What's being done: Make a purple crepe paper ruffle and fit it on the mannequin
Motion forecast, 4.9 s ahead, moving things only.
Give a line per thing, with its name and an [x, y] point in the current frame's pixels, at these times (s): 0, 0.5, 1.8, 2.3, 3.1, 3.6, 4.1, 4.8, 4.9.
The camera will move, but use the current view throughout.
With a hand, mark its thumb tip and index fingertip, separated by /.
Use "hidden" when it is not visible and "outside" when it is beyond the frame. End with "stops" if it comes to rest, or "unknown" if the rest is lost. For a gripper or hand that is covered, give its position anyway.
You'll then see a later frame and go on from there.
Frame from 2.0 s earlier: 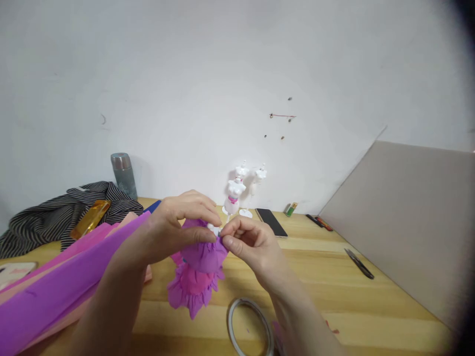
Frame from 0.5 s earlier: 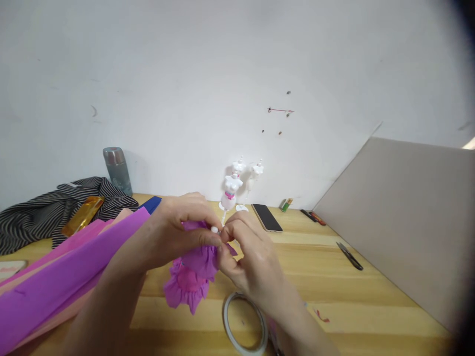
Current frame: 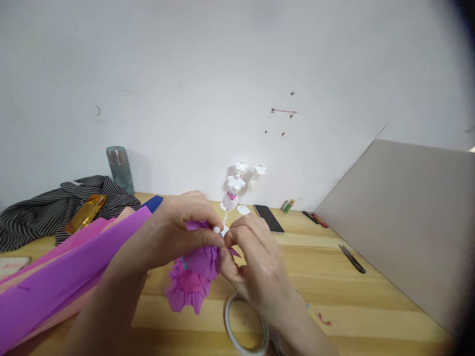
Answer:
purple crepe paper ruffle: [202, 255] [206, 251] [210, 257] [209, 261] [212, 277] [211, 277] [208, 277] [215, 284] [216, 284]
small mannequin in pink paper dress: [191, 278] [197, 277] [192, 280] [209, 284] [206, 308] [208, 306] [199, 308] [189, 293] [188, 294]
left hand: [228, 237]/[218, 238] [226, 233]/[220, 232] [224, 235]/[213, 236] [221, 233]/[207, 235] [227, 251]/[209, 255] [226, 261]/[218, 251] [219, 252]/[222, 255] [223, 248]/[224, 257] [223, 248]/[224, 259]
right hand: [228, 238]/[227, 255] [237, 243]/[224, 234] [231, 242]/[226, 250] [232, 232]/[222, 230] [222, 258]/[222, 256] [228, 259]/[232, 265] [223, 255]/[231, 262] [235, 257]/[236, 275] [234, 258]/[234, 275]

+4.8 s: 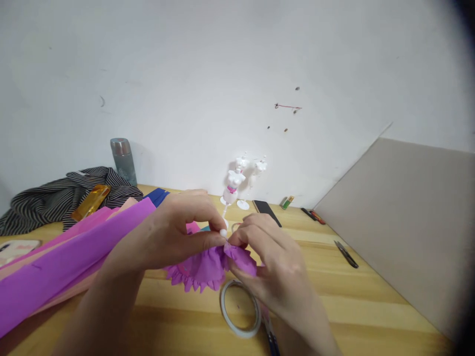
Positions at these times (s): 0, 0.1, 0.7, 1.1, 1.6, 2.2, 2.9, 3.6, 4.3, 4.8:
purple crepe paper ruffle: [215, 264] [216, 264] [214, 266] [214, 263] [216, 261] [217, 255] [222, 248] [246, 217] [223, 232] [220, 232]
small mannequin in pink paper dress: [191, 270] [191, 270] [183, 275] [180, 275] [179, 276] [179, 274] [180, 267] [197, 243] [191, 251] [194, 252]
left hand: [223, 233]/[224, 241] [223, 233]/[223, 242] [221, 233]/[218, 245] [219, 231]/[217, 242] [218, 231]/[218, 243] [217, 224]/[213, 237] [218, 226]/[212, 232] [221, 199]/[222, 203] [206, 207]/[212, 205] [204, 187]/[205, 203]
right hand: [234, 242]/[234, 257] [233, 242]/[233, 257] [236, 251]/[228, 252] [237, 243]/[224, 238] [227, 239]/[219, 235] [227, 238]/[224, 244] [230, 234]/[226, 237] [261, 214]/[255, 209] [237, 230]/[232, 234] [232, 231]/[228, 236]

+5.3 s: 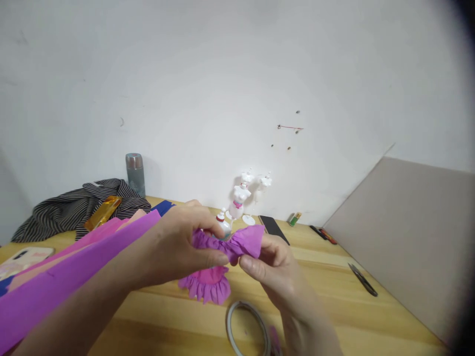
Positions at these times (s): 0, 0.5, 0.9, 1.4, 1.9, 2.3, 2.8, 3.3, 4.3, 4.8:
purple crepe paper ruffle: [232, 244] [224, 251] [225, 258] [221, 255] [216, 283] [201, 292] [216, 309] [209, 312] [201, 316] [204, 316]
left hand: [225, 256]/[222, 246] [199, 248]/[196, 251] [203, 248]/[198, 247] [195, 247]/[193, 243] [192, 279]/[191, 285] [184, 305]/[177, 309] [207, 324]/[202, 334] [201, 301]/[189, 326] [198, 311]/[187, 344] [201, 316]/[193, 344]
right hand: [240, 259]/[229, 253] [222, 270]/[221, 276] [222, 277]/[223, 276] [231, 256]/[227, 253] [230, 250]/[237, 277] [224, 241]/[223, 276] [220, 295]/[236, 314] [226, 313]/[229, 313] [211, 318]/[228, 336] [209, 324]/[215, 322]

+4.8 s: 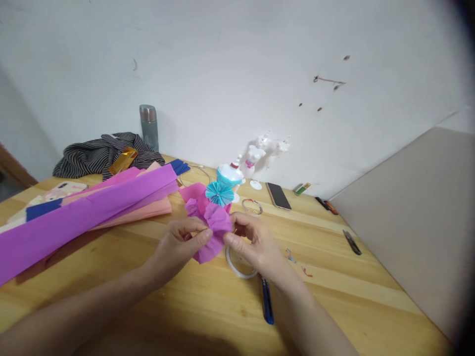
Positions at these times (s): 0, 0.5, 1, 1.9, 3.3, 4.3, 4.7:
left hand: [212, 232]/[204, 249] [208, 235]/[203, 254] [205, 236]/[214, 244] [209, 231]/[213, 232] [207, 232]/[207, 234] [206, 224]/[205, 233] [208, 227]/[206, 236]
right hand: [220, 234]/[223, 237] [216, 234]/[224, 242] [212, 235]/[225, 244] [208, 239]/[216, 245] unknown

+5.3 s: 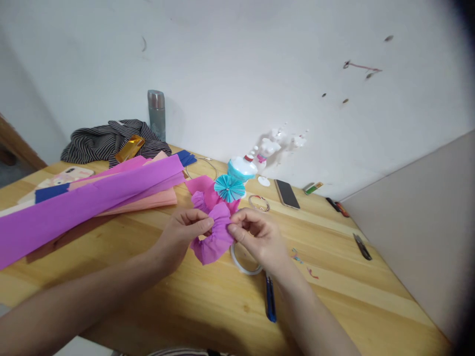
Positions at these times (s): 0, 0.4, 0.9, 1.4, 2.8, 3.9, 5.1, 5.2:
purple crepe paper ruffle: [216, 235] [217, 236] [218, 238] [215, 235] [214, 221] stops
left hand: [218, 222]/[212, 234] [218, 223]/[211, 233] [220, 231]/[213, 231] [220, 232]/[214, 228] [214, 224]/[207, 219] stops
right hand: [223, 228]/[230, 229] [224, 228]/[232, 227] [226, 226]/[233, 228] [224, 229]/[230, 223] [217, 232]/[229, 242] [216, 236]/[227, 243] [216, 236]/[236, 244] [216, 236]/[234, 244]

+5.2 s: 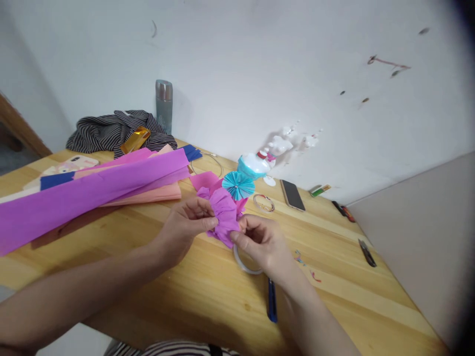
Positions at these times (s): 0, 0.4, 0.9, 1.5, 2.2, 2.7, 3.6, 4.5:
purple crepe paper ruffle: [223, 217] [222, 218] [222, 216] [225, 217] [224, 220] [223, 222] [225, 222] [226, 253]
left hand: [222, 221]/[215, 215] [222, 224]/[216, 215] [221, 223]/[215, 215] [219, 224]/[214, 217] [218, 228]/[216, 222] [221, 225]/[215, 221] [221, 229]/[216, 226] [223, 245]/[222, 247]
right hand: [224, 234]/[242, 243] [230, 233]/[242, 244] [233, 229]/[243, 241] [229, 229]/[241, 241] [226, 229]/[239, 239] [229, 230]/[237, 237] [224, 231]/[233, 239] [235, 221]/[229, 226]

